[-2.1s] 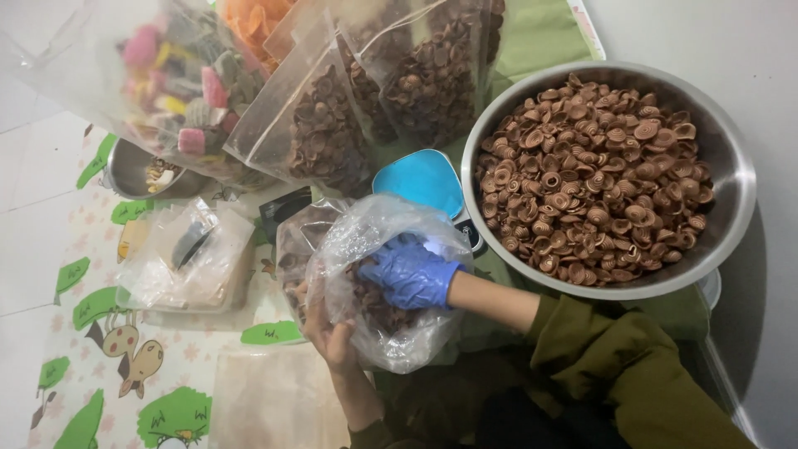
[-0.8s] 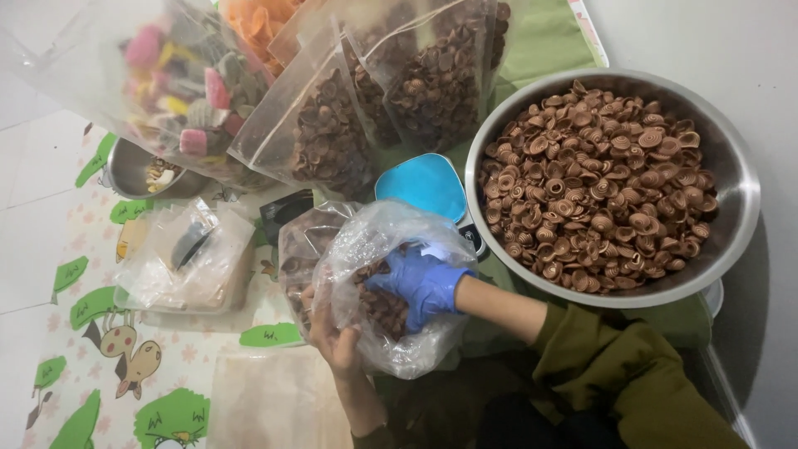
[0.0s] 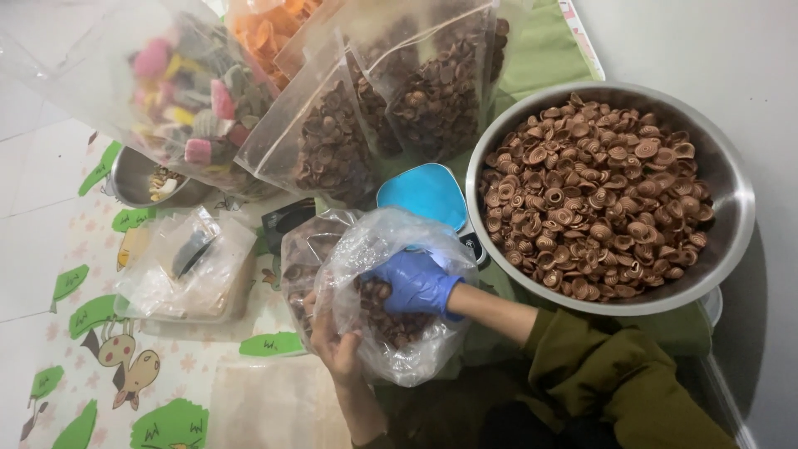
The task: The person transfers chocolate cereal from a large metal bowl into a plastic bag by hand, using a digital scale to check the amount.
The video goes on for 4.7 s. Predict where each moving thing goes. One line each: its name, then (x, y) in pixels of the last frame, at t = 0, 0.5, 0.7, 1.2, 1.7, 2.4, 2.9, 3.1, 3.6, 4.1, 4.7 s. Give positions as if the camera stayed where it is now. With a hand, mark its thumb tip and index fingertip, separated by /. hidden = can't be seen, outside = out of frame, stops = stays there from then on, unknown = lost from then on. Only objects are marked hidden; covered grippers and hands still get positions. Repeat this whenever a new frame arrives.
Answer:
handful of chocolate cereal: hidden (373, 289) (377, 297) (388, 299) (513, 235) (626, 165) hidden hidden hidden hidden hidden
right hand: (388, 297)/(393, 296) (364, 304)/(376, 300) (382, 307)/(352, 290) (381, 319)/(365, 301) (502, 264)/(474, 230) (603, 176)/(590, 141) (594, 195)/(579, 159) (590, 203)/(559, 180) (609, 180)/(588, 156) (419, 322)/(397, 299) (387, 342)/(370, 308)

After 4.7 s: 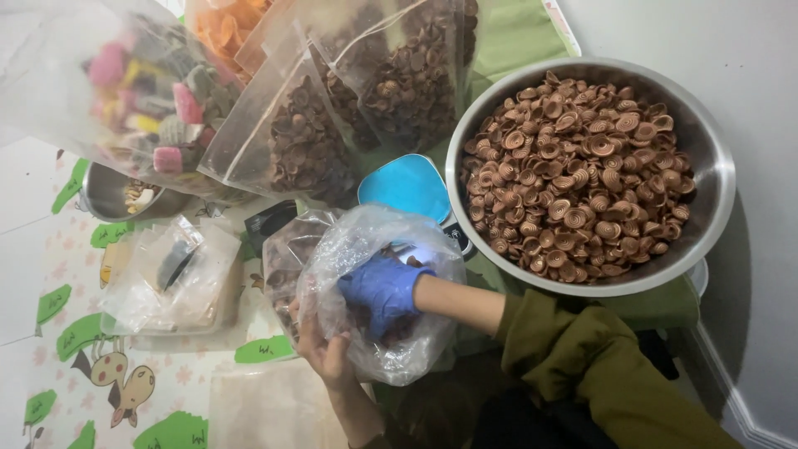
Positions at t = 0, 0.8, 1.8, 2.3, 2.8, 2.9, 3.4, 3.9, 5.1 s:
handful of chocolate cereal: hidden hidden hidden hidden (357, 290) (355, 288) (357, 293) (461, 230) hidden
right hand: (376, 338)/(356, 305) (405, 337)/(341, 278) (391, 315)/(360, 305) (388, 317)/(351, 292) (351, 295)/(370, 297) (358, 292)/(378, 294) (363, 306)/(361, 299) (442, 242)/(437, 231) (512, 232)/(485, 181)

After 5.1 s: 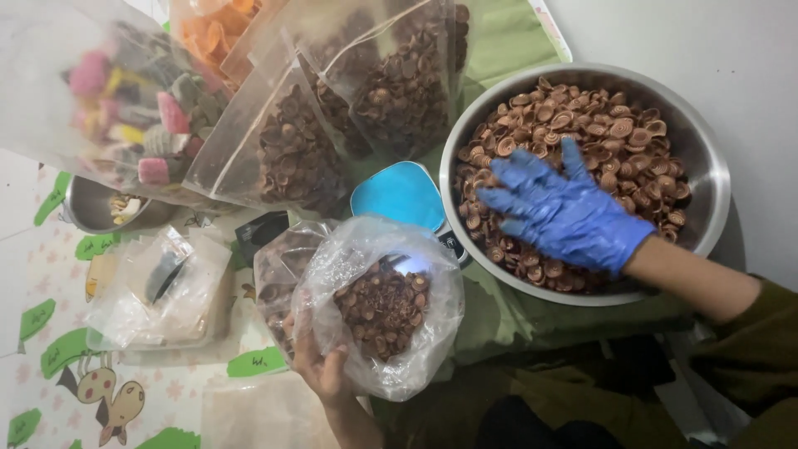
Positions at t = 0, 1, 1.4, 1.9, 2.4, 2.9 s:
right hand: (508, 239)/(480, 188) (453, 303)/(428, 292) (336, 304)/(346, 308) (337, 321)/(356, 318) (358, 317)/(337, 295) (338, 308)/(350, 289)

